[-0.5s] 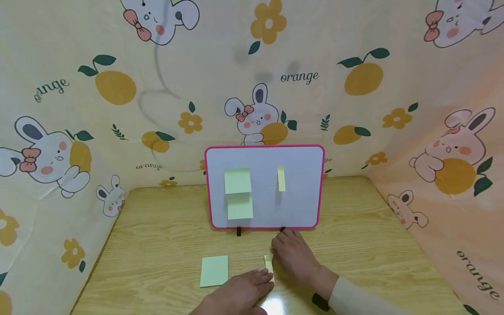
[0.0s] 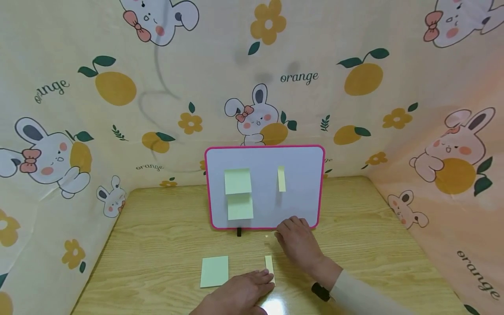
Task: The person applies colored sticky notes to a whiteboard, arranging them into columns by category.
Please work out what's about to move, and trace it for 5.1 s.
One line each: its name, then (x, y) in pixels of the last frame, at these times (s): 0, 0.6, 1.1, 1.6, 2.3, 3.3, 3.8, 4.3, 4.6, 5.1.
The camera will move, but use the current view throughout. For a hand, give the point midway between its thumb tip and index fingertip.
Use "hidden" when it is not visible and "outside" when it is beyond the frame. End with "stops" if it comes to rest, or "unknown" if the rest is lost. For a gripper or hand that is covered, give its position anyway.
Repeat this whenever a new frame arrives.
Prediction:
narrow yellow sticky note: (271, 235) (281, 203) (282, 201) (281, 200) (280, 202) (280, 201) hidden hidden hidden hidden
left hand: (274, 299) (275, 300) (275, 299) (274, 298) (276, 297) (283, 236) (284, 210) stops
right hand: (282, 234) (292, 209) (292, 206) (289, 204) (286, 212) (287, 223) stops

